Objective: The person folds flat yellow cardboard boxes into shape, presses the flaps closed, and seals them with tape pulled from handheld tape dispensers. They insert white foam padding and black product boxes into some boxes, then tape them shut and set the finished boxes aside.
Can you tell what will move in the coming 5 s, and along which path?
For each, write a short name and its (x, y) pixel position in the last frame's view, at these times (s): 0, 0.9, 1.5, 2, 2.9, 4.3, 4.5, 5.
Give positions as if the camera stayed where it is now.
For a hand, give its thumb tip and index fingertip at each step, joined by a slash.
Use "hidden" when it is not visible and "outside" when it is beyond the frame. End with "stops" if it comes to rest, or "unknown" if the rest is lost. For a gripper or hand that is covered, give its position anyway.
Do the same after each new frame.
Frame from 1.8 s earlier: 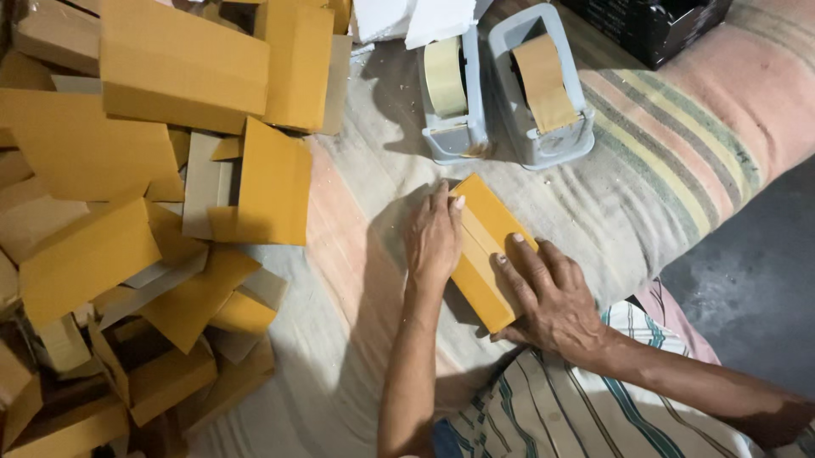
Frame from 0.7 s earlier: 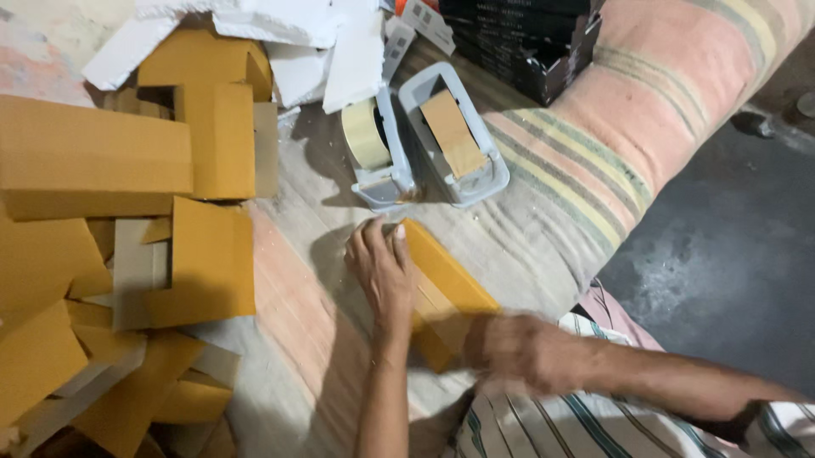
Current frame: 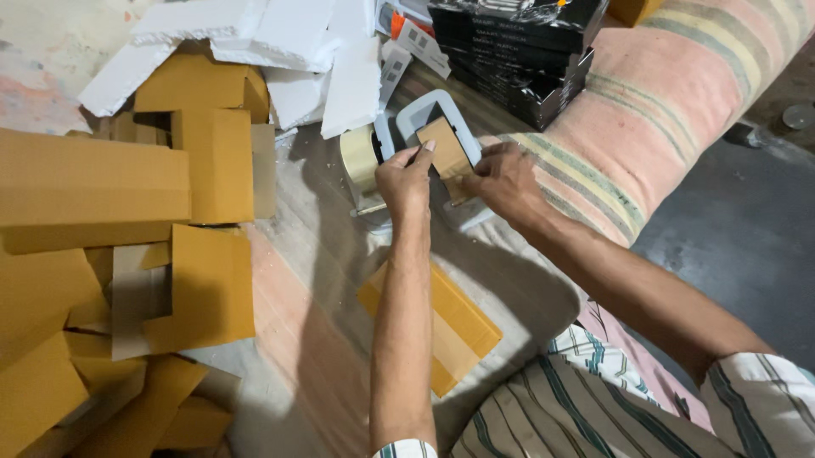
taped yellow cardboard box: (433, 321) (433, 321) (433, 321) (433, 321) (433, 321) (433, 321) (433, 321) (428, 345)
strip of brown tape: hidden (486, 225) (498, 234) (503, 243) (524, 254) (390, 283) (389, 280) (380, 297)
left hand: (430, 146)/(430, 149) (453, 228)/(477, 225) (475, 218)/(476, 220) (498, 220)/(494, 216) (524, 234)/(517, 236) (389, 301)/(384, 302) (390, 305)/(376, 309) (392, 320)/(360, 310)
right hand: (459, 178)/(474, 176) (499, 247)/(512, 218) (506, 250)/(522, 223) (512, 258)/(523, 243) (530, 267)/(538, 250) (404, 275)/(378, 234) (413, 260)/(401, 229) (405, 316)/(407, 260)

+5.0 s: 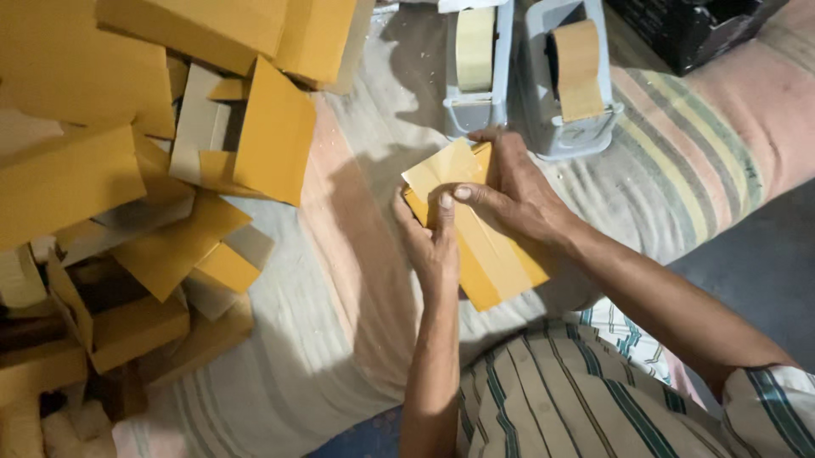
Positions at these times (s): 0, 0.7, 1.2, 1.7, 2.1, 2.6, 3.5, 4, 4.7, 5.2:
taped yellow cardboard box: (474, 232) (475, 210) (468, 211) (473, 236) (474, 252) (483, 254) (434, 232) (429, 229) (463, 218) (455, 231)
strip of brown tape: (441, 169) (463, 193) (466, 210) (475, 236) (476, 257) hidden hidden hidden hidden hidden
left hand: (446, 195)/(411, 184) (452, 217)/(426, 196) (441, 226)/(420, 227) (430, 249)/(420, 222) (418, 265)/(434, 240) (454, 241)/(460, 220) (362, 264)/(378, 266) (422, 217)/(393, 195) (414, 206)/(405, 197) (412, 199)/(398, 198)
right hand: (464, 190)/(480, 141) (488, 188)/(500, 162) (470, 209)/(508, 185) (465, 242)/(515, 191) (538, 219)/(524, 205) (473, 223)/(481, 211) (377, 275)/(383, 217) (427, 212)/(431, 173) (423, 210)/(437, 194) (453, 183)/(474, 174)

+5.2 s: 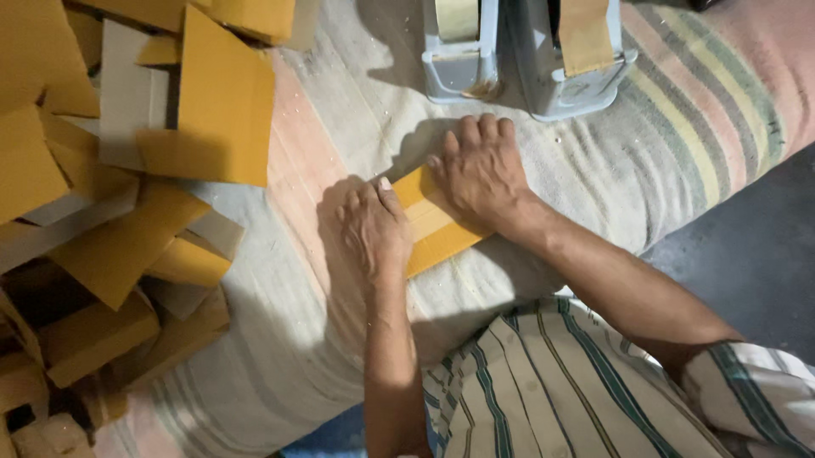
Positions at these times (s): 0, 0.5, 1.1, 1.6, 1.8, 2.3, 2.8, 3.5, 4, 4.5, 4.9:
taped yellow cardboard box: (436, 216) (427, 213) (430, 212) (428, 207) (428, 209) (449, 252) (442, 232) (441, 250) (449, 246) (422, 188) (425, 190)
left hand: (385, 182)/(371, 180) (425, 251)/(384, 205) (435, 274)/(404, 236) (433, 270)/(384, 242) (437, 267)/(379, 241) (332, 262)/(286, 236) (361, 364)/(321, 305) (390, 237)/(389, 218) (372, 223)/(364, 210) (441, 244)/(386, 202) (423, 261)/(385, 230)
right hand: (430, 164)/(455, 149) (463, 218)/(459, 150) (502, 237)/(479, 191) (498, 238)/(484, 182) (495, 239)/(478, 189) (484, 168)/(496, 110) (341, 317)/(321, 255) (441, 233)/(437, 201) (471, 187)/(491, 163) (465, 246)/(446, 150) (475, 247)/(474, 167)

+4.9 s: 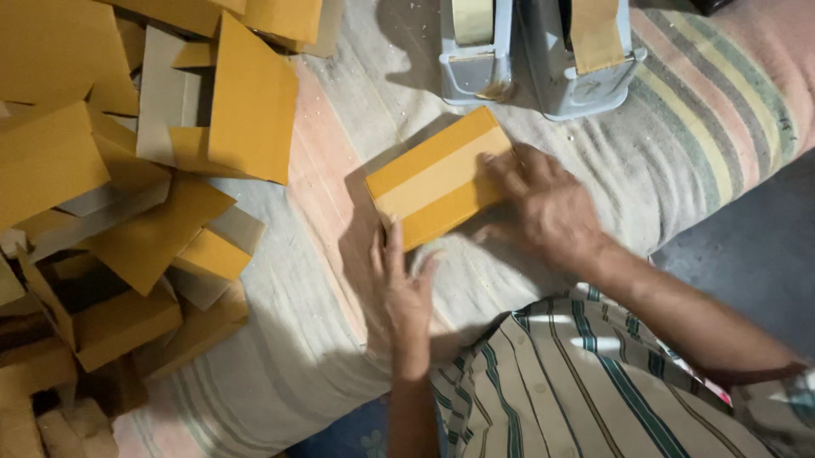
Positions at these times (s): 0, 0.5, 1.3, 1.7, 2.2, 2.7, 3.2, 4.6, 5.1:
taped yellow cardboard box: (439, 178) (432, 169) (445, 157) (429, 169) (432, 167) (465, 220) outside hidden hidden
left hand: (437, 250)/(401, 217) (393, 231)/(380, 208) (395, 141)/(391, 142) (368, 163)/(354, 156) (434, 217)/(384, 178) (409, 219)/(401, 203) (458, 184)/(452, 162) (500, 152)/(500, 142) (515, 145)/(514, 132)
right hand: (487, 234)/(487, 155) (495, 184)/(491, 150) (403, 154)/(407, 138) (450, 134)/(467, 81) (474, 183)/(497, 96) (531, 282)/(501, 168) (733, 169)/outside unknown

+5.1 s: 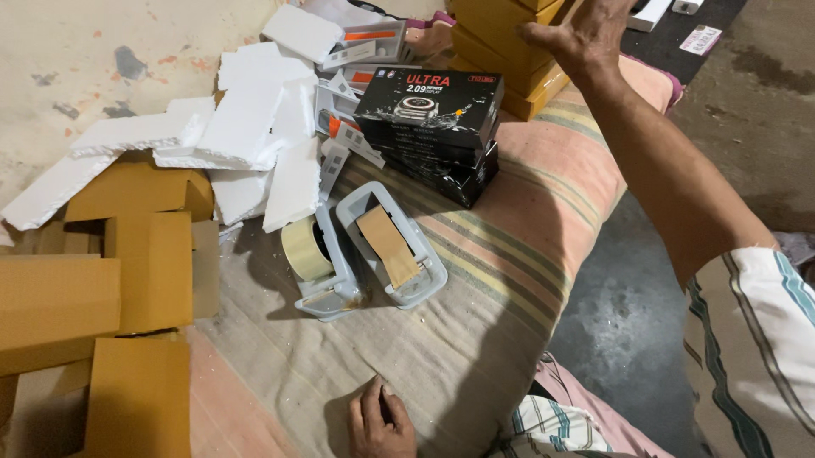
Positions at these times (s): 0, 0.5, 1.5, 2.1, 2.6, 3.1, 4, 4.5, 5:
left hand: (381, 387)/(376, 377) (384, 383)/(377, 375) (384, 381)/(378, 373) (385, 384)/(379, 376) (384, 388)/(377, 378) (376, 413)/(368, 404) (272, 442)/(270, 427) (186, 315)/(150, 300) (113, 302)/(82, 290)

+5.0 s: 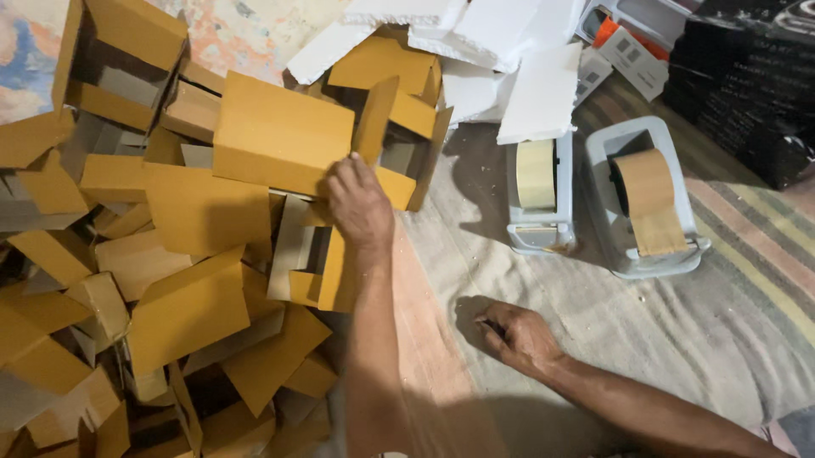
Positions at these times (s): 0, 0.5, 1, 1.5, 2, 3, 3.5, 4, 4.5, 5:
open yellow cardboard box: (400, 146) (465, 295) (525, 379) (529, 405) (518, 377) (519, 343) (529, 340) (520, 367) (521, 393) (519, 380)
white foam sheet: (499, 25) (499, 25) (499, 25) (499, 25) (499, 25) (499, 25) (495, 7) outside (585, 339) (554, 357)
left hand: (369, 174)/(352, 156) (389, 317)/(387, 311) (466, 396)/(432, 370) (497, 414)/(446, 391) (456, 394)/(438, 355) (422, 344)/(441, 320) (417, 333)/(437, 315) (426, 355)/(447, 333) (434, 399)/(453, 367) (439, 397)/(453, 361)
right hand: (483, 328)/(482, 321) (561, 319)/(551, 309) (601, 418)/(594, 358) (581, 446)/(584, 360) (544, 390)/(557, 300) (560, 56)/(569, 36) (447, 50)/outside outside (614, 396)/(608, 332) (535, 412)/(527, 363)

